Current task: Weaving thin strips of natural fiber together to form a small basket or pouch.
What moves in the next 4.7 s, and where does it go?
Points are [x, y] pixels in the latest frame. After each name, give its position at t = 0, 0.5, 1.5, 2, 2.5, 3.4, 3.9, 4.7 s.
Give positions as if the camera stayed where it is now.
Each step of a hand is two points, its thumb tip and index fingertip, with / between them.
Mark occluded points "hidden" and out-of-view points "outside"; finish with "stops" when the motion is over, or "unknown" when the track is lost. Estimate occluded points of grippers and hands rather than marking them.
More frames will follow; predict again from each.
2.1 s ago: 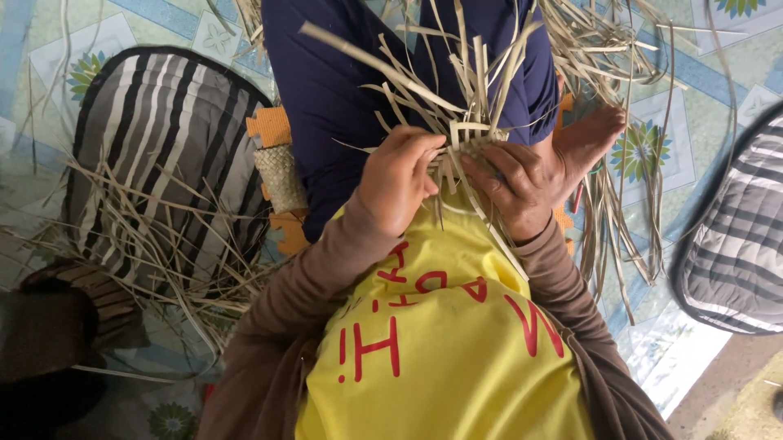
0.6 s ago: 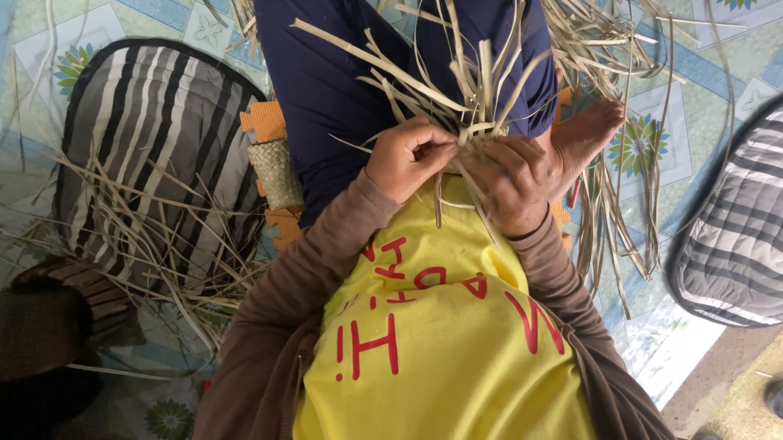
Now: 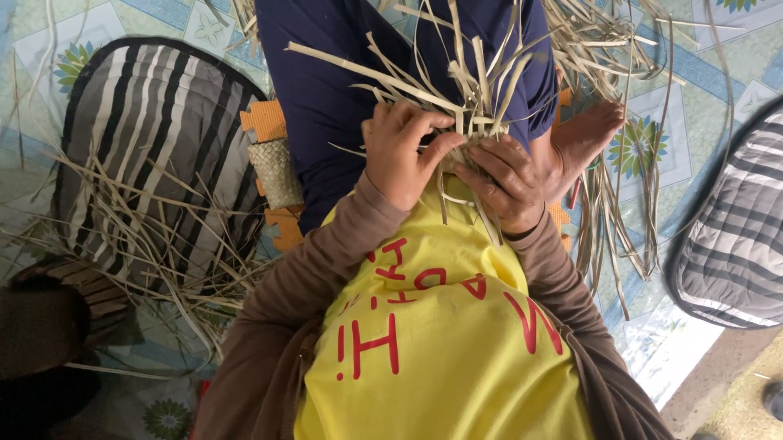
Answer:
small half-woven fiber basket with loose strip ends: [469, 145] [468, 147] [470, 142] [458, 135] [466, 42] [509, 37] [512, 66] [504, 83]
left hand: [468, 135]/[451, 121] [422, 121]/[417, 101] [491, 137]/[474, 151] [480, 106]/[473, 121] [449, 1]/outside [489, 20]/[487, 1] [482, 44]/[503, 24] [408, 36]/[454, 31]
right hand: [468, 177]/[455, 169] [464, 176]/[456, 168] [469, 189]/[449, 173] [472, 186]/[449, 170] [526, 124]/[544, 87] [544, 67]/[557, 35] [520, 115]/[579, 41] [552, 150]/[591, 135]

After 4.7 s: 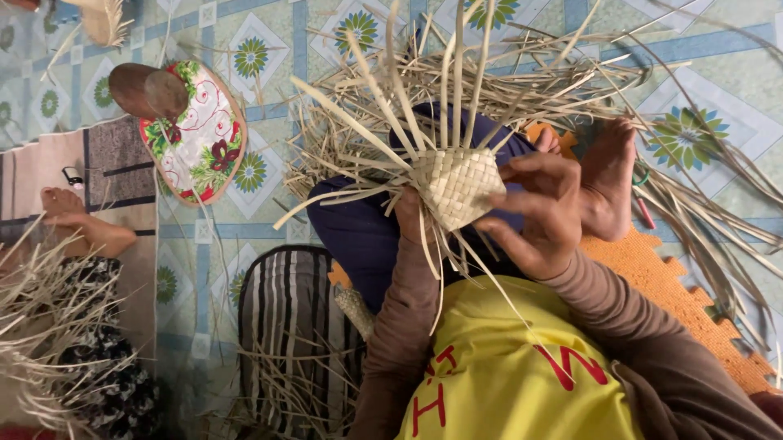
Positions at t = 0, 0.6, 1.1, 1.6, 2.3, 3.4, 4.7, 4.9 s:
small half-woven fiber basket with loose strip ends: [456, 186] [457, 191] [456, 191] [455, 193] [453, 196] [444, 205] [465, 232] [462, 231]
left hand: [403, 189]/[430, 168] [395, 198]/[432, 180] [405, 208]/[419, 196] [403, 212]/[422, 187] [424, 225]/[430, 185] [417, 226]/[407, 189] [435, 255]/[436, 254] [452, 266]/[441, 254]
right hand: [477, 218]/[491, 197] [481, 216]/[468, 229] [480, 214]/[469, 227] [477, 216]/[469, 226] [478, 223]/[469, 230] [471, 228]/[477, 205] [475, 264]/[475, 228] [468, 266]/[462, 233]

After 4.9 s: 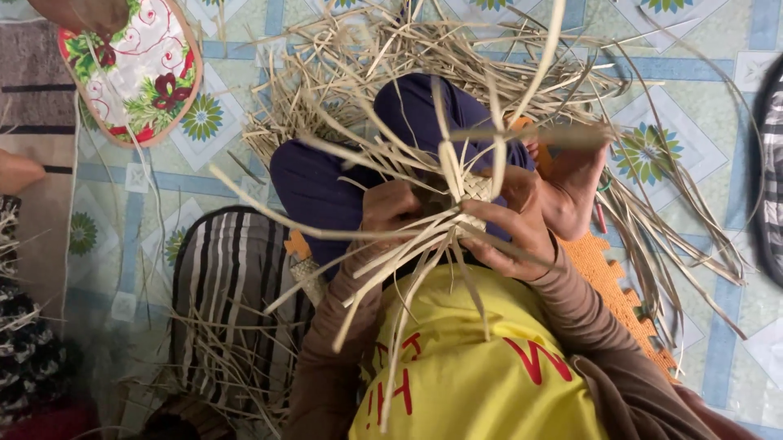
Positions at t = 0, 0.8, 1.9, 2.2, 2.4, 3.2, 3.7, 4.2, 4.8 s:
small half-woven fiber basket with loose strip ends: [458, 202] [456, 214] [453, 199] [448, 199] [449, 200] [453, 198] [453, 196] [448, 188] [444, 188]
left hand: [442, 238]/[428, 224] [442, 235]/[439, 218] [392, 211]/[404, 204] [420, 232]/[434, 218] [437, 224]/[444, 216] [441, 230]/[448, 225] [440, 221]/[447, 213] [445, 215]/[452, 206] [447, 209]/[456, 193]
right hand: [460, 239]/[463, 204] [483, 236]/[482, 198] [467, 218]/[485, 187] [455, 225]/[470, 190] [460, 222]/[474, 183] [460, 226]/[474, 185] [457, 224]/[468, 187] [460, 216]/[477, 197] [463, 202]/[468, 199]

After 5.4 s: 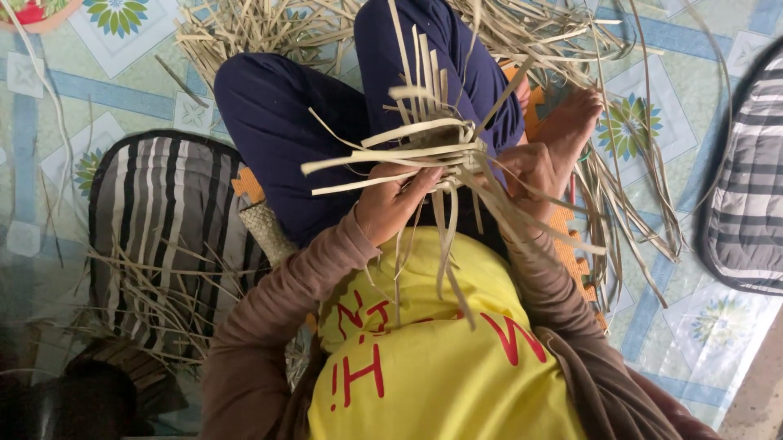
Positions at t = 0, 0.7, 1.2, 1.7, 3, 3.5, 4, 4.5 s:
left hand: [436, 173]/[448, 160] [434, 168]/[439, 161] [437, 168]/[441, 148] [422, 200]/[439, 178] [447, 165]/[445, 171] [438, 171]/[452, 157] [448, 151]/[451, 149] [444, 140]/[455, 142]
right hand: [487, 166]/[492, 160] [521, 129]/[569, 107] [529, 94]/[568, 116] [463, 181]/[513, 135] [474, 174]/[479, 136] [473, 166]/[483, 140] [453, 174]/[477, 136] [456, 162]/[446, 168]

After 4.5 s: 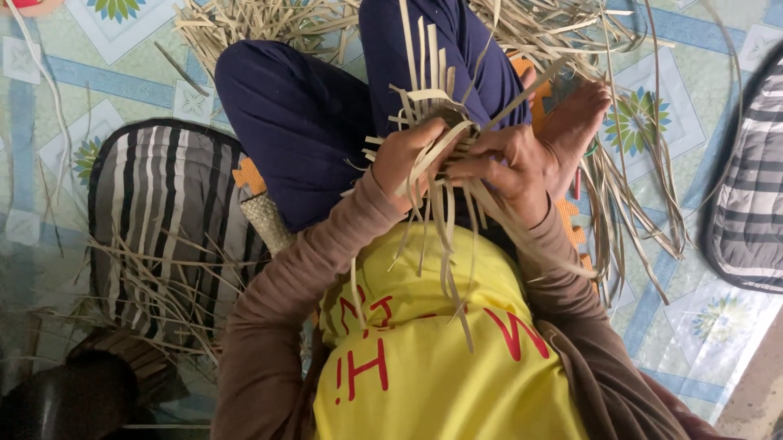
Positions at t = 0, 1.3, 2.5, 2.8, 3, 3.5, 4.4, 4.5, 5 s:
small half-woven fiber basket with loose strip ends: [445, 139] [449, 134] [467, 143] [473, 140] [470, 139] [478, 126] [473, 133] [472, 131] [457, 136]
left hand: [447, 136]/[459, 138] [454, 101]/[451, 109] [470, 135]/[465, 147] [477, 132]/[472, 152] [476, 129]/[469, 145] [475, 129]/[465, 124] [450, 169]/[436, 148] [460, 171]/[441, 151] [447, 155]/[449, 150]
right hand: [460, 159]/[449, 164] [438, 183]/[485, 128] [453, 161]/[485, 150] [452, 187]/[500, 144] [450, 167]/[495, 130] [455, 167]/[502, 130] [465, 169]/[502, 135] [463, 171]/[500, 134] [459, 165]/[476, 128]

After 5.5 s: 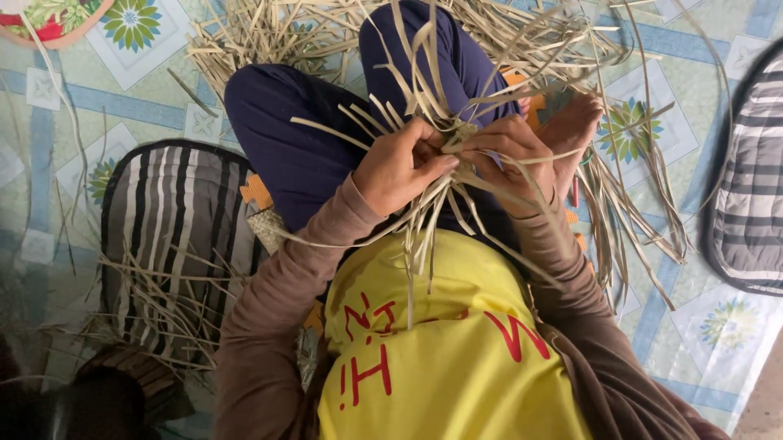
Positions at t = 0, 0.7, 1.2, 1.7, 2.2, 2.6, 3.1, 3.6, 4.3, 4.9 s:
small half-woven fiber basket with loose strip ends: [451, 142] [449, 144] [448, 142] [450, 150] [448, 150] [445, 155] [448, 152] [445, 151] [449, 145] [504, 107]
left hand: [455, 162]/[442, 149] [448, 159]/[442, 161] [451, 159]/[445, 160] [456, 165]/[455, 158] [444, 168]/[455, 158] [443, 174]/[452, 159] [447, 175]/[453, 156] [448, 177]/[449, 165] [455, 168]/[455, 158] [346, 81]/[344, 26]
right hand: [458, 149]/[464, 142] [466, 167]/[456, 162] [474, 162]/[481, 144] [464, 163]/[486, 144] [462, 167]/[476, 154] [461, 164]/[474, 153] [460, 162]/[475, 145] [467, 159]/[489, 141] [469, 169]/[490, 133] [556, 108]/[540, 96]

